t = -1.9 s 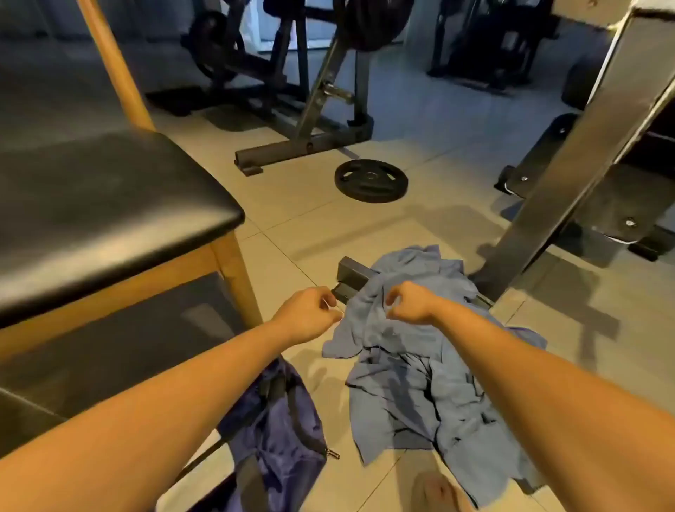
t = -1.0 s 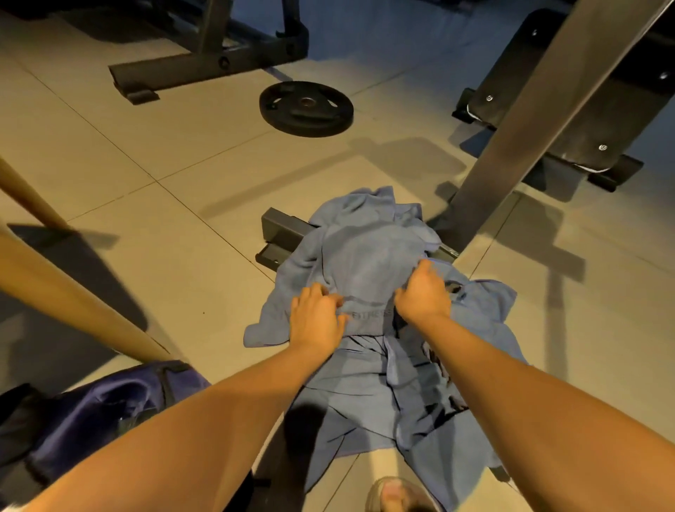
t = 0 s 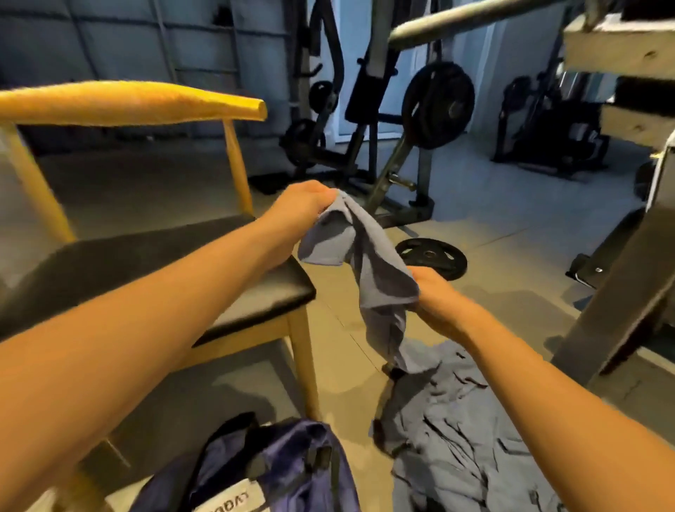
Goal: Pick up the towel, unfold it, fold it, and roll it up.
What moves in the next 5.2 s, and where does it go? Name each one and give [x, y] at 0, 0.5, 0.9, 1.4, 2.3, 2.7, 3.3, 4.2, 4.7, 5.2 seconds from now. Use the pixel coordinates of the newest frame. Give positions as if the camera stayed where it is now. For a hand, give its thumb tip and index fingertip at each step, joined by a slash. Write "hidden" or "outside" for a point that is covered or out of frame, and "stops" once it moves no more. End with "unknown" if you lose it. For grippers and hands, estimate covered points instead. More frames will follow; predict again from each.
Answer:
blue-gray towel: [374, 269] [228, 281] [120, 238] [116, 289] [84, 347] [162, 270] [153, 287] [145, 268] [185, 262] [166, 275]
left hand: [333, 196]/[333, 207] [139, 185]/[155, 163] [48, 177]/[44, 155] [18, 151]/[30, 171] [127, 244]/[128, 241] [47, 219]/[55, 220] [111, 242]/[121, 246] [94, 236]/[102, 241] [117, 222]/[115, 236] [155, 197]/[165, 204]
right hand: [386, 287]/[385, 297] [199, 147]/[209, 166] [63, 109]/[81, 100] [123, 167]/[146, 178] [182, 330]/[190, 332] [158, 199]/[160, 188] [222, 275]/[231, 276] [255, 275]/[247, 265] [211, 207]/[221, 224] [210, 197]/[207, 188]

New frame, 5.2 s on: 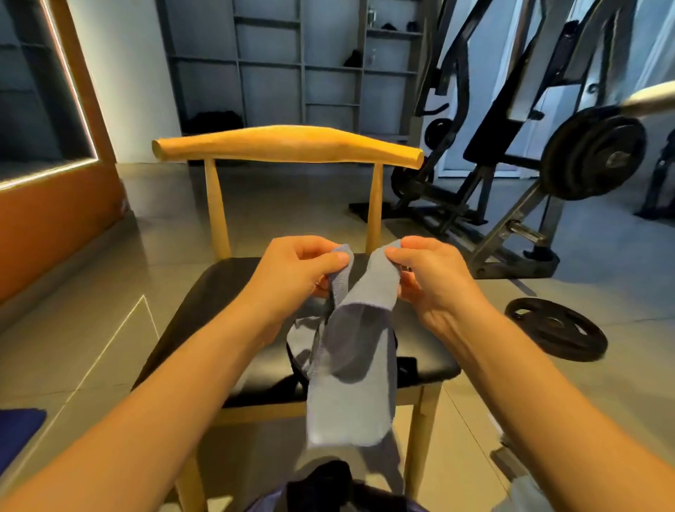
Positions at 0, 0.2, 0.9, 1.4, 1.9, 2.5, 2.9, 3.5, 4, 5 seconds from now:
blue-gray towel: [353, 343] [349, 335] [342, 344] [340, 346] [344, 352] [352, 341] [363, 340] [369, 332] [369, 326] [376, 336]
left hand: [344, 254]/[351, 261] [326, 260]/[340, 263] [313, 266]/[320, 263] [312, 263]/[330, 260] [311, 258]/[336, 254] [330, 285]/[332, 280] [352, 287]/[350, 282] [339, 318]/[341, 324] [269, 318]/[280, 313] [352, 421]/[345, 410]
right hand: [386, 255]/[383, 245] [365, 275]/[357, 238] [342, 260]/[345, 270] [326, 266]/[331, 268] [324, 259]/[343, 274] [354, 246]/[355, 257] [373, 254]/[364, 258] [383, 239]/[373, 247] [420, 266]/[421, 263] [434, 289]/[427, 280]

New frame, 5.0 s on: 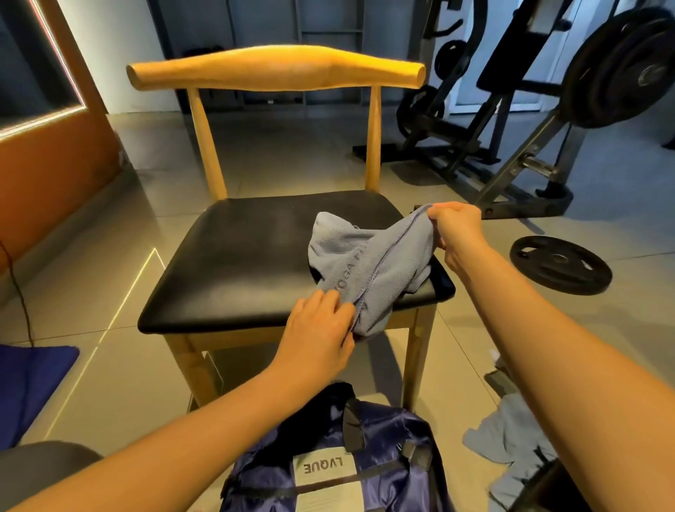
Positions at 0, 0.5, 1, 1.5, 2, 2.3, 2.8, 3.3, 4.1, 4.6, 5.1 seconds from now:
blue-gray towel: [371, 264] [345, 197] [297, 130] [271, 179] [289, 249] [295, 278] [286, 269] [288, 251] [286, 246] [292, 248] [295, 257]
left hand: [348, 339]/[340, 329] [218, 158]/[225, 161] outside [64, 40]/[94, 60] [183, 112]/[189, 120] [229, 198]/[233, 201] [293, 197]/[284, 198] [309, 242]/[306, 243] [304, 240]/[306, 253] [317, 264]/[313, 244] [263, 246]/[264, 240]
right hand: [431, 217]/[424, 209] [442, 125]/[429, 126] outside outside [388, 93]/[384, 93] [370, 181]/[362, 183] [361, 195]/[362, 189] [353, 249]/[350, 253] [359, 273]/[362, 280] [387, 290]/[388, 302] [385, 279]/[395, 291]

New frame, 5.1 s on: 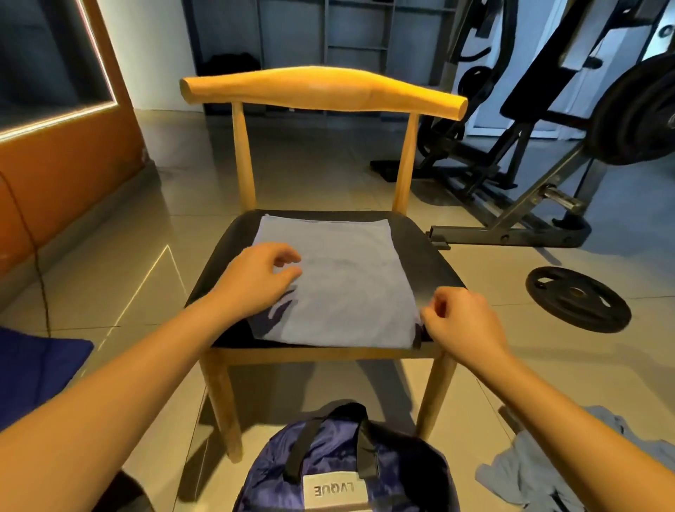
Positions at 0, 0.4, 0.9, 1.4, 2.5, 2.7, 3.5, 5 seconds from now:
left hand: [302, 266]/[302, 259] [255, 295]/[247, 297] [279, 294]/[285, 272] [288, 312]/[280, 312] [251, 336]/[256, 326] [234, 305]/[244, 308] [220, 231]/[231, 234] [283, 271]/[258, 272]
right hand: [421, 309]/[431, 323] [347, 317]/[345, 304] [352, 316]/[345, 304] [352, 313]/[344, 302] [416, 358]/[411, 335] [413, 346]/[409, 331] [437, 246]/[423, 268] [385, 273]/[396, 250]

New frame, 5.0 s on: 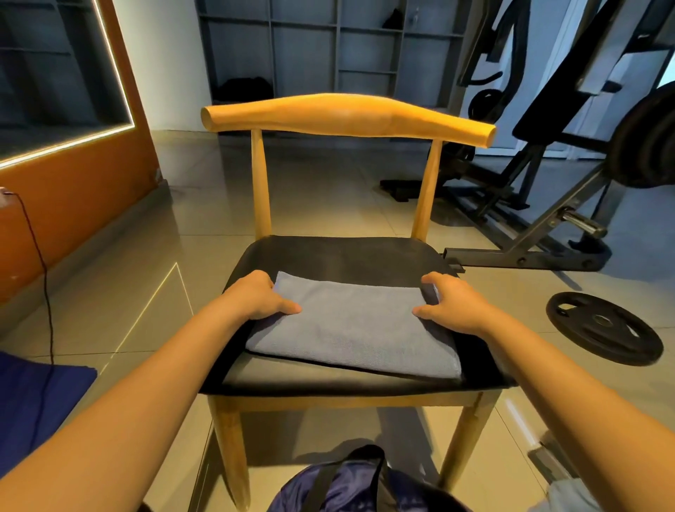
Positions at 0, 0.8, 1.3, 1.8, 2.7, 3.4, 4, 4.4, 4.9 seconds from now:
blue-gray towel: [356, 325] [366, 303] [375, 321] [375, 324] [370, 327] [370, 323] [369, 331] [370, 327] [370, 335]
left hand: [301, 306]/[274, 306] [316, 232]/[321, 208] [369, 426]/[375, 381] [359, 377]/[355, 377] [332, 361]/[315, 376] [341, 360]/[339, 357] [340, 355]/[336, 354] [332, 349]/[328, 343] [331, 332]/[325, 333]
right hand: [411, 310]/[421, 284] [431, 346]/[431, 334] [434, 347]/[438, 346] [421, 376]/[419, 339] [413, 346]/[435, 354] [418, 356]/[417, 357] [415, 355]/[415, 349] [415, 355]/[419, 354] [413, 343]/[416, 339]

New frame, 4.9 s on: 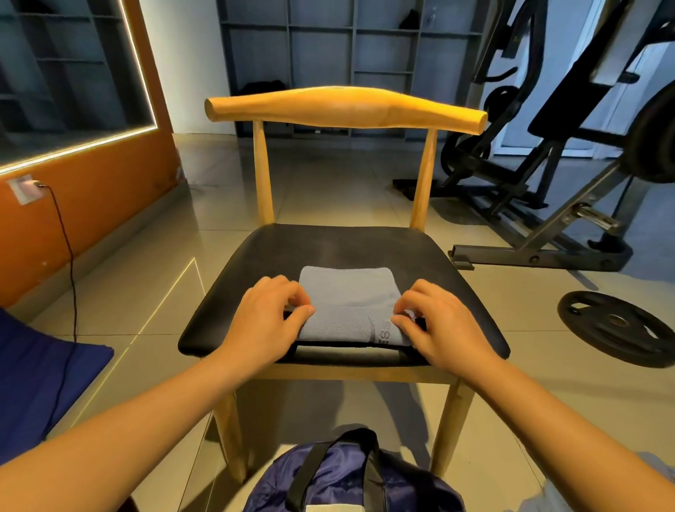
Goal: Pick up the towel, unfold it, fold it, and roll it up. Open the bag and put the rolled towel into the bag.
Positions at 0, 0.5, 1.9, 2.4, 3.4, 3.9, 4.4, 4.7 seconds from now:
blue-gray towel: [350, 308] [348, 310] [345, 291] [350, 279] [346, 278] stops
left hand: [313, 304]/[308, 305] [310, 306]/[303, 317] [319, 270]/[315, 281] [328, 277]/[328, 261] [321, 289]/[325, 263] [324, 288]/[320, 254] [321, 336]/[316, 333] outside/[267, 503]
right hand: [391, 316]/[395, 313] [388, 321]/[404, 333] [369, 287]/[371, 283] [372, 279]/[374, 263] [368, 292]/[368, 266] [368, 298]/[375, 260] [349, 340]/[356, 344] [339, 491]/[355, 499]

